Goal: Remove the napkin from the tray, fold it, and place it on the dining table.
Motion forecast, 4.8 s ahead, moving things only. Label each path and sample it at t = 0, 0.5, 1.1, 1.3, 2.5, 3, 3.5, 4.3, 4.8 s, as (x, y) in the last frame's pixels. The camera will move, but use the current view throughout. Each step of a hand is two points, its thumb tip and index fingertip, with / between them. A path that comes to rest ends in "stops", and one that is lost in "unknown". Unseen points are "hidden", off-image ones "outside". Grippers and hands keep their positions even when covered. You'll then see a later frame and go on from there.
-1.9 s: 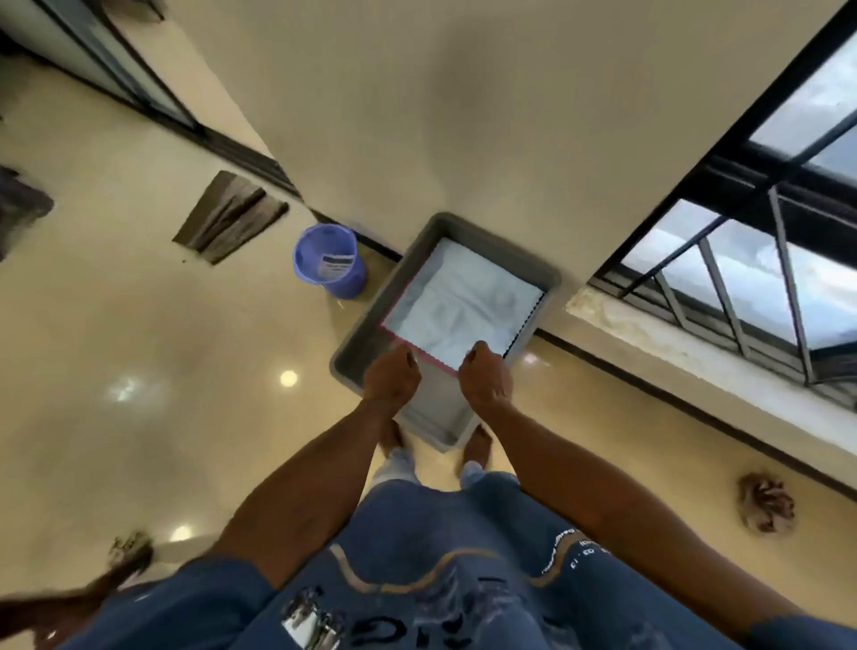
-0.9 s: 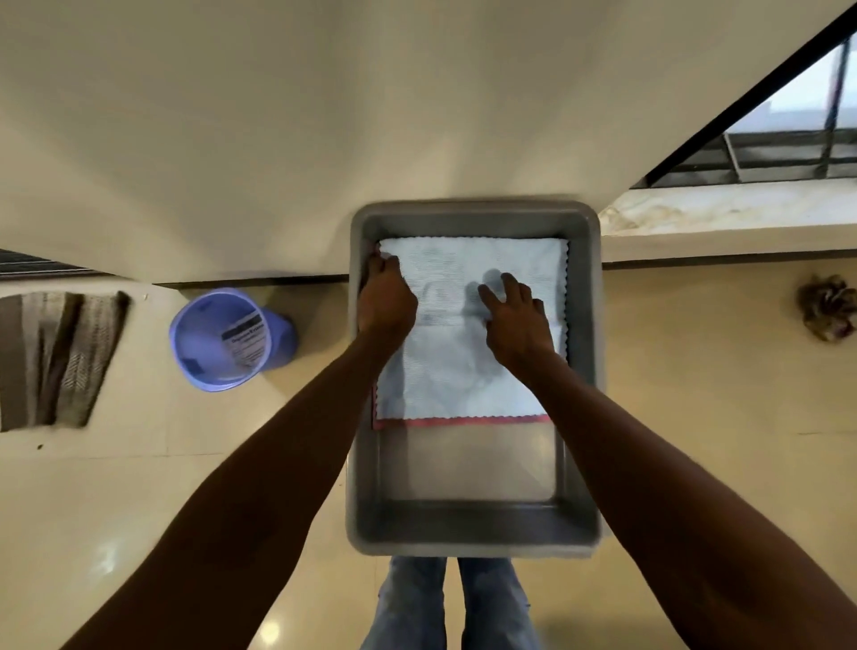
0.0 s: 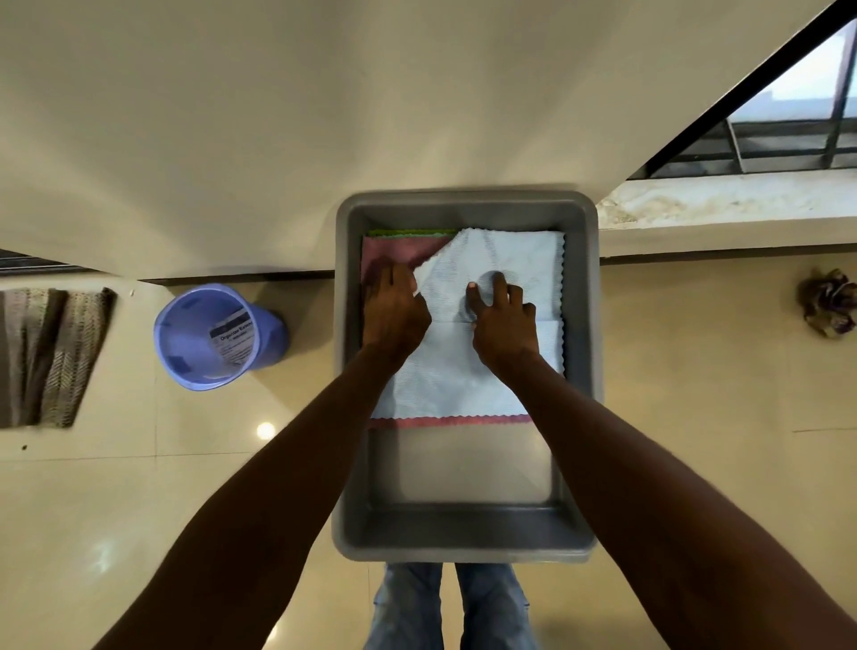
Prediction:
light blue napkin: (455, 328) (455, 331) (473, 342) (489, 363) outside outside outside outside outside
left hand: (420, 290)/(408, 273) (422, 275)/(418, 278) (442, 272)/(442, 288) (459, 280)/(459, 281) outside outside outside outside unknown
right hand: (480, 319)/(477, 280) (480, 322)/(476, 283) (492, 287)/(512, 251) (492, 300)/(513, 218) outside outside outside outside outside

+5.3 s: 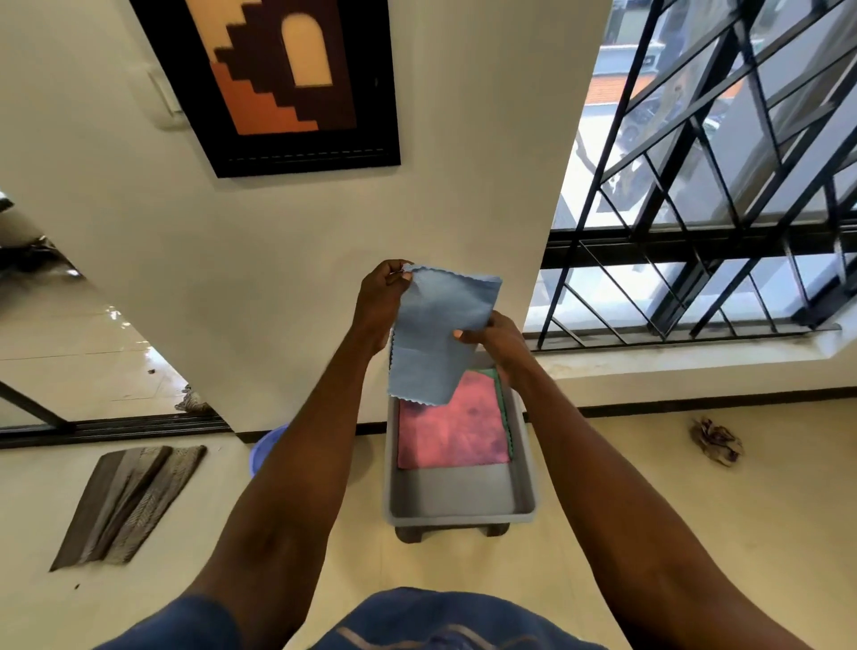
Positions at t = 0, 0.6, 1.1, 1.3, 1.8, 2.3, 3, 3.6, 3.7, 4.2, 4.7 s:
light blue napkin: (437, 332) (429, 321) (444, 390) (447, 392) (452, 385) (452, 372) (455, 348) (459, 333) (456, 335) (475, 376) (545, 389)
left hand: (407, 278)/(411, 270) (396, 257)/(409, 278) (423, 376)/(421, 358) (422, 373)/(420, 361) (421, 361)/(418, 350) (416, 350)/(414, 338) (417, 334)/(418, 324) (416, 299)/(421, 299) (413, 309)/(418, 306) (450, 378)/(455, 366) (514, 381)/(521, 374)
right hand: (457, 341)/(461, 322) (442, 306)/(442, 293) (470, 373)/(469, 365) (473, 375)/(476, 361) (480, 361)/(484, 339) (482, 345)/(486, 336) (491, 317)/(487, 316) (493, 284)/(503, 284) (481, 302)/(502, 294) (496, 375)/(506, 345) (578, 409)/(575, 388)

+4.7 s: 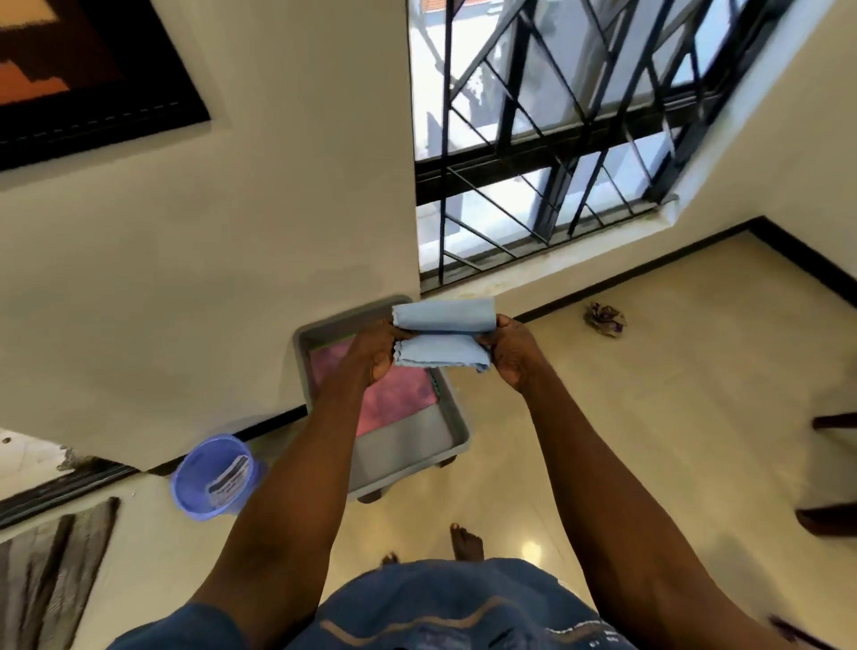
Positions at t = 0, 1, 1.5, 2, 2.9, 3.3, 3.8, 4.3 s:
light blue napkin: (443, 334) (577, 515) outside outside outside outside outside outside
left hand: (412, 335)/(417, 325) (569, 508)/(586, 498) outside outside outside outside outside outside
right hand: (477, 343)/(471, 323) (630, 523)/(663, 508) outside outside outside outside outside outside

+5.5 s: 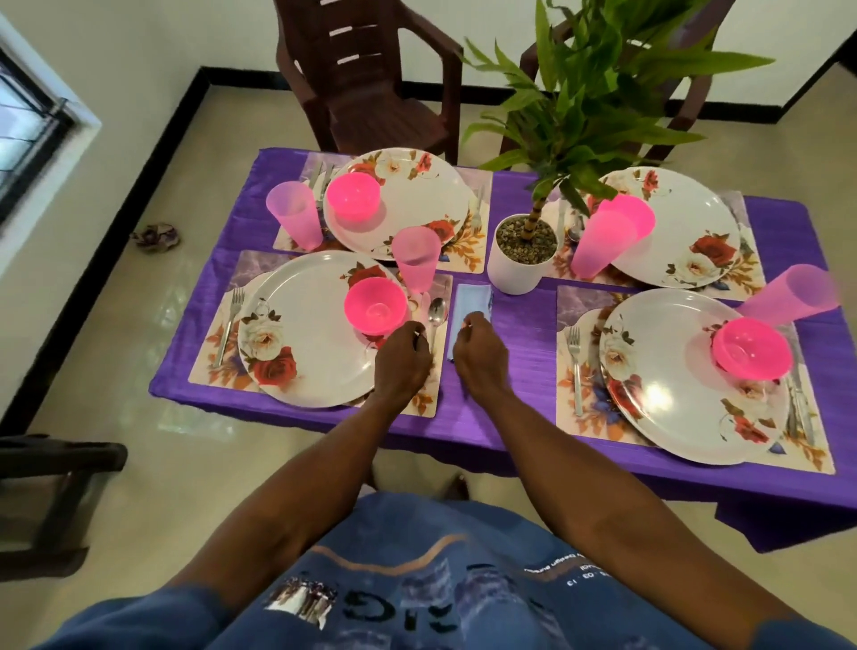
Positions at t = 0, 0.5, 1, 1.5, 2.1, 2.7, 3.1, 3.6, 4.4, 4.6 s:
left hand: (421, 334)/(424, 332) (250, 372)/(250, 364) (50, 489)/(48, 479) outside outside outside outside outside outside outside
right hand: (469, 328)/(466, 330) (284, 363)/(288, 359) (91, 438)/(87, 426) outside outside outside outside outside outside outside

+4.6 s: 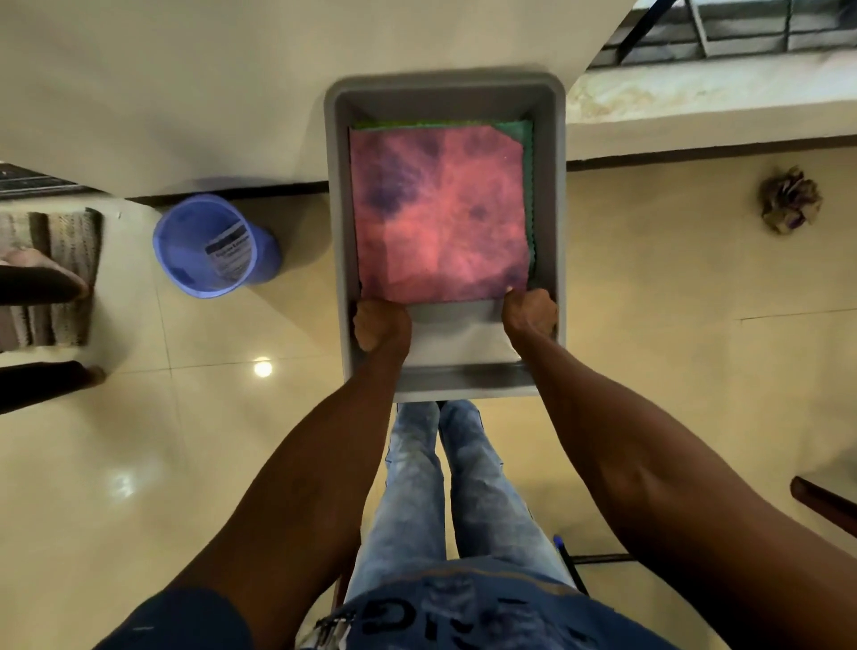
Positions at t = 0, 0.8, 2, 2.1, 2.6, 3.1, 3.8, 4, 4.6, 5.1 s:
pink and purple tie-dye napkin: (439, 214) (442, 219) (474, 247) (468, 255) (482, 250) (437, 215) (422, 150) (436, 99) (486, 82) (507, 63)
left hand: (382, 305)/(377, 309) (373, 279)/(350, 280) (500, 175)/(502, 200) (497, 185)/(501, 214) (499, 210)/(500, 219) (457, 162)/(465, 155) outside outside unknown
right hand: (519, 292)/(521, 308) (537, 275)/(544, 270) (529, 185)/(510, 191) (525, 198)/(502, 202) (532, 221)/(519, 202) (590, 200)/(611, 166) (438, 116)/(476, 68) outside outside outside

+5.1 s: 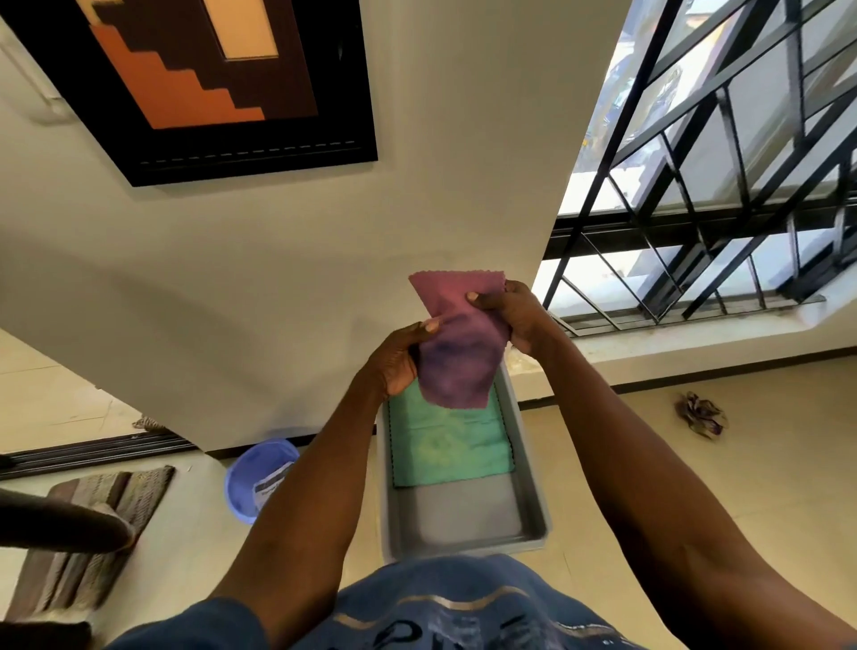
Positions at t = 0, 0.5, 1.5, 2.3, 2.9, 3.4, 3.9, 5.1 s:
pink and purple tie-dye napkin: (461, 338) (468, 312) (481, 332) (435, 376) (452, 369) (464, 352) (466, 339) (461, 313)
left hand: (439, 329)/(450, 329) (434, 299)/(442, 299) (466, 320)/(467, 317) (413, 336)/(419, 334) (416, 337)/(406, 317) (423, 339)/(422, 322) (425, 311)/(421, 312) (422, 282)/(422, 276)
right hand: (466, 302)/(469, 296) (476, 288)/(477, 280) (495, 279)/(490, 273) (457, 348)/(456, 351) (472, 347)/(472, 328) (494, 340)/(496, 330) (501, 315)/(505, 307) (496, 285)/(499, 286)

